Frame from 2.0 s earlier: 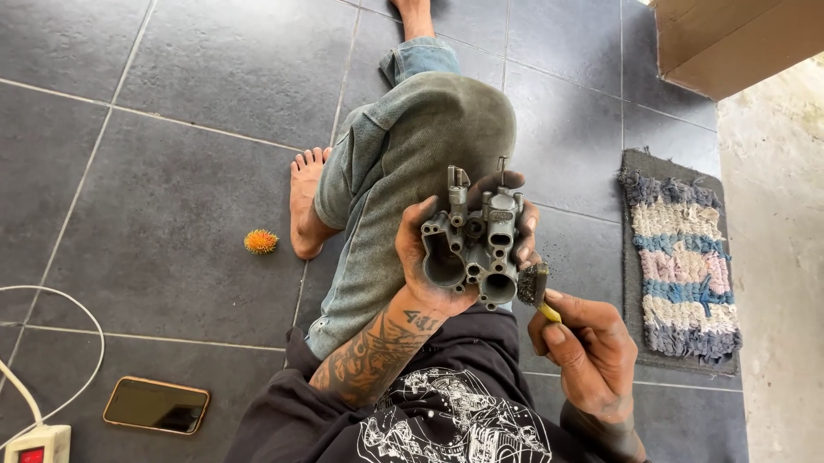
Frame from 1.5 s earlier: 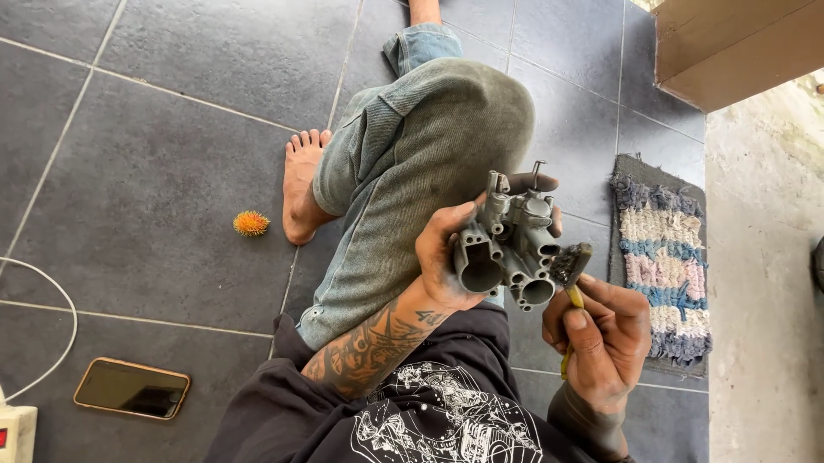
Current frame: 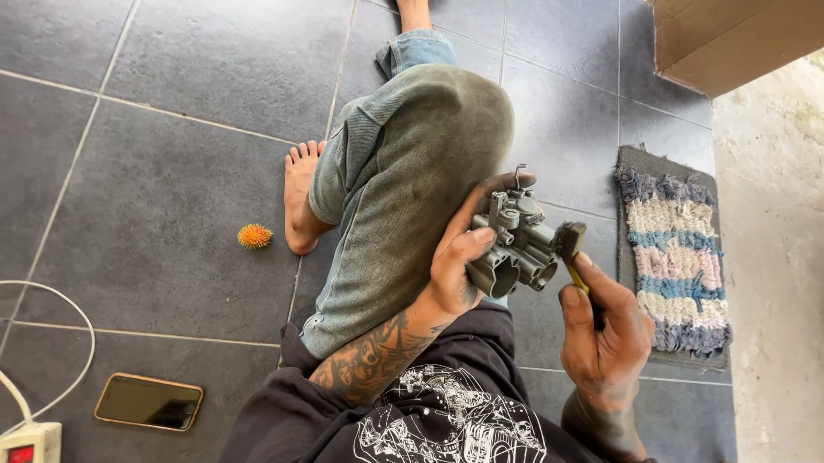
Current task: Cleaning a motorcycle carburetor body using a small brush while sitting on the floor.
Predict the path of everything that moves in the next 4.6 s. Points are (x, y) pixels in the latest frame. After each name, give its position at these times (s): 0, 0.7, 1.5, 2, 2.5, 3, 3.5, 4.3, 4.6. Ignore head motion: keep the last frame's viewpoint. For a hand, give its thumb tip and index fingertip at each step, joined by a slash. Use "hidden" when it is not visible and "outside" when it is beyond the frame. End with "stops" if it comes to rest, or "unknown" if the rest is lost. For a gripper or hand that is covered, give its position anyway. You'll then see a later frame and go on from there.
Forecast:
small yellow-handled brush: (579, 280) (543, 307) (545, 274) (550, 303) (567, 327) (544, 294) (547, 299) (558, 307) (550, 289)
left hand: (491, 231)/(529, 178) (483, 225)/(527, 178) (483, 219)/(530, 177) (479, 220)/(528, 178) (480, 219)/(528, 177) (480, 218)/(529, 178) (469, 209)/(524, 174) (483, 223)/(527, 176) (488, 227)/(530, 180)
right hand: (572, 295)/(588, 263) (546, 332)/(550, 304) (549, 302)/(554, 273) (557, 332)/(558, 303) (569, 349)/(570, 326) (556, 318)/(556, 295) (557, 321)/(558, 304) (567, 332)/(568, 310) (555, 316)/(558, 292)

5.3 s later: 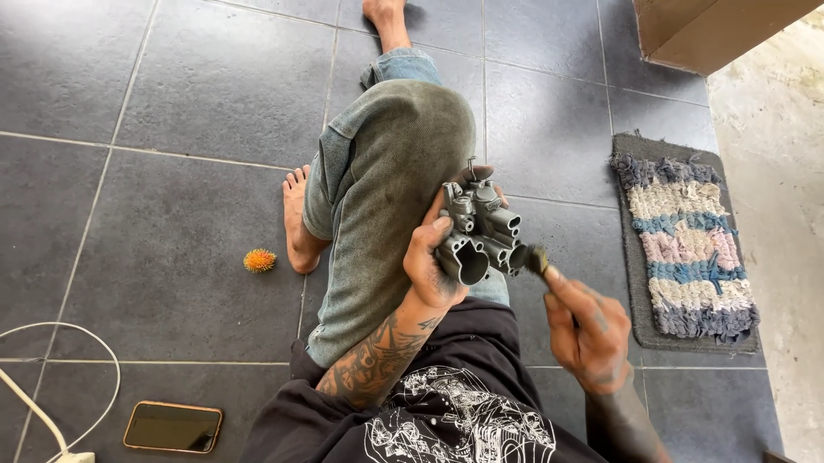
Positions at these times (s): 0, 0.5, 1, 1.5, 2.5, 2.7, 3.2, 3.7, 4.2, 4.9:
small yellow-handled brush: (548, 273) (559, 297) (547, 259) (545, 251) (554, 286) (553, 237) (549, 285) (545, 298) (511, 267) (501, 264)
left hand: (446, 221)/(486, 170) (441, 220)/(484, 168) (440, 223)/(488, 170) (460, 222)/(501, 176) (461, 222)/(500, 175) (470, 221)/(503, 177) (463, 221)/(499, 174) (459, 219)/(499, 175) (459, 221)/(495, 175) (457, 216)/(492, 171)
right hand: (552, 298)/(551, 276) (565, 315)/(555, 295) (556, 283)/(546, 265) (550, 279)/(551, 256) (557, 308)/(558, 285) (557, 267)/(560, 243) (556, 309)/(556, 287) (551, 320)/(553, 299) (520, 293)/(521, 270) (510, 290)/(507, 268)

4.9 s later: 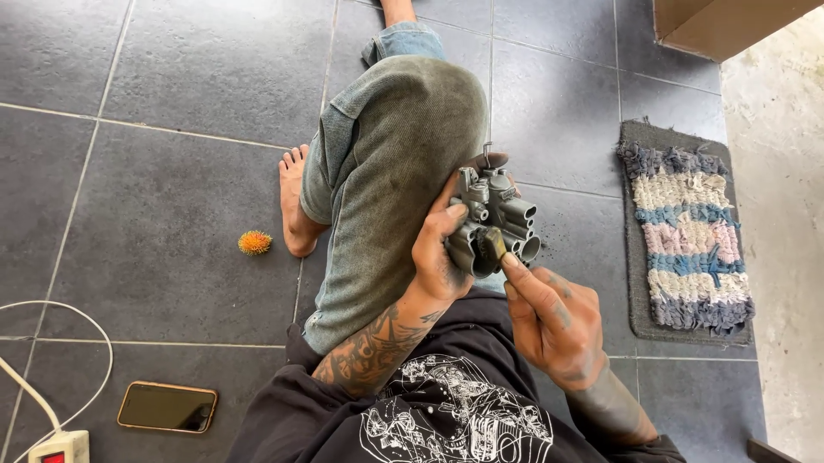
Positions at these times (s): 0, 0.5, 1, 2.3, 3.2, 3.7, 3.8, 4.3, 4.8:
small yellow-handled brush: (506, 258) (529, 281) (520, 260) (513, 257) (568, 218) (600, 184) (591, 210) (566, 228) (565, 225)
right hand: (514, 286)/(513, 263) (533, 307)/(535, 284) (522, 289)/(527, 263) (519, 286)/(521, 260) (552, 221)/(555, 203) (556, 196)/(564, 186) (552, 221)/(555, 209) (526, 245)/(526, 223) (523, 244)/(523, 224)

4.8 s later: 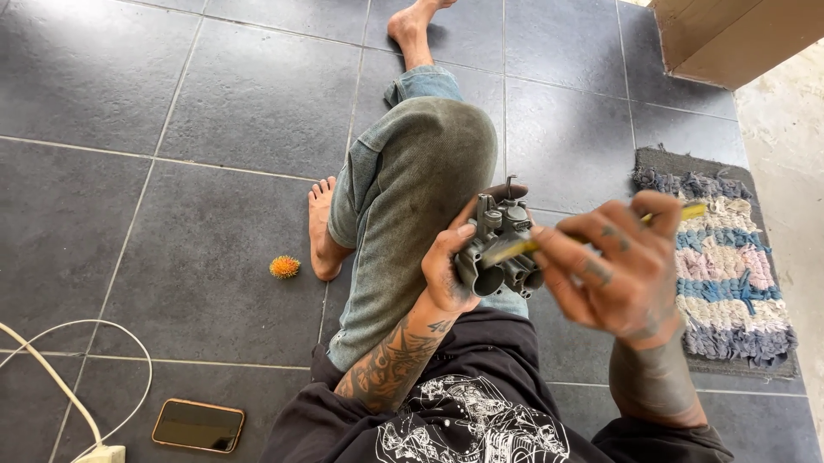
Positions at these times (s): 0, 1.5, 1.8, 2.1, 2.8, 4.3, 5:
small yellow-handled brush: (569, 238) (587, 234) (591, 222) (597, 217) (576, 241) (577, 226) (582, 213)
right hand: (531, 255)/(530, 237) (542, 246)/(530, 238) (544, 234)/(541, 229) (540, 232)/(537, 231) (527, 263)/(519, 279) (524, 254)/(519, 276) (520, 244)/(531, 254)

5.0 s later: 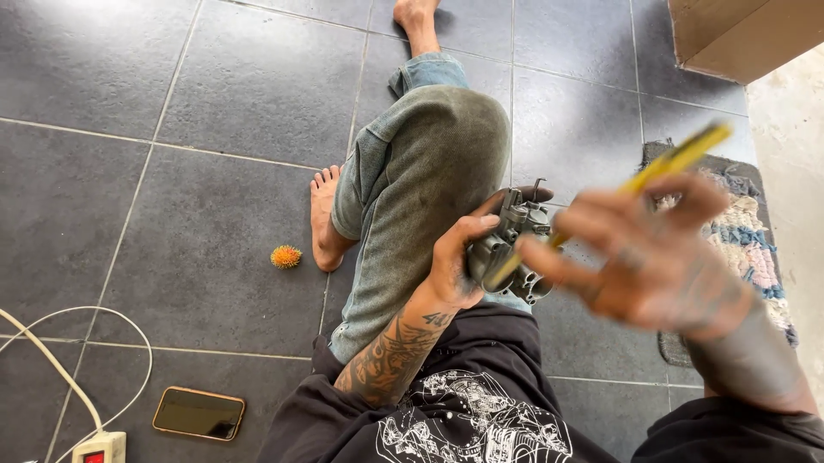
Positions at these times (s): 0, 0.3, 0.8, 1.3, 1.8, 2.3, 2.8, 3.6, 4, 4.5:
small yellow-handled brush: (599, 210) (592, 217) (617, 178) (612, 211) (584, 244) (639, 199) (590, 269) (620, 219) (638, 188) (598, 241)
right hand: (532, 241)/(544, 251) (525, 245)/(518, 253) (535, 219)/(579, 198) (536, 241)/(557, 236) (548, 271)/(527, 276) (596, 231)/(559, 254) (547, 297)/(542, 303) (597, 238)/(552, 264) (559, 216)/(561, 225) (573, 264)/(543, 273)

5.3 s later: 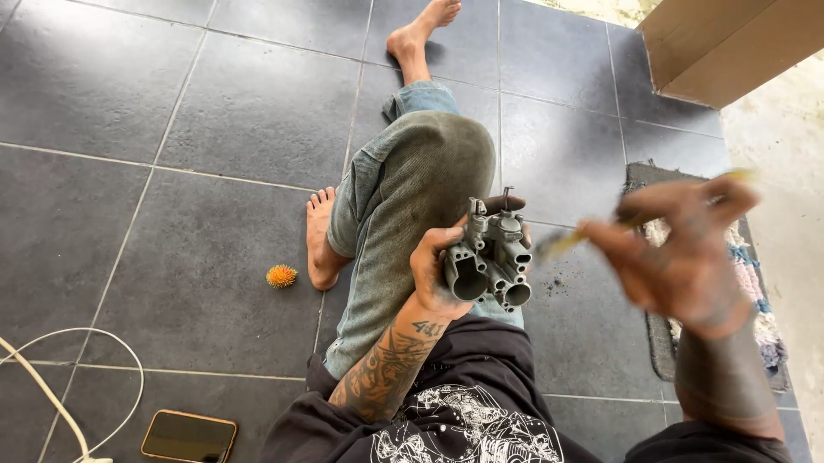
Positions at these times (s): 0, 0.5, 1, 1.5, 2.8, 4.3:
grey metal carburetor body: (487, 256) (489, 250) (494, 252) (491, 250) (486, 244) (490, 240)
small yellow-handled brush: (628, 220) (600, 269) (610, 242) (607, 264) (593, 292) (558, 282)
left hand: (456, 228)/(521, 204) (457, 224)/(523, 201) (463, 228)/(520, 201) (459, 225)/(519, 198) (449, 217)/(514, 192) (456, 230)/(480, 183)
right hand: (577, 236)/(575, 233) (566, 273)/(552, 268) (571, 258)/(561, 247) (561, 269)/(553, 263) (572, 291)/(564, 282) (563, 282)/(562, 275)

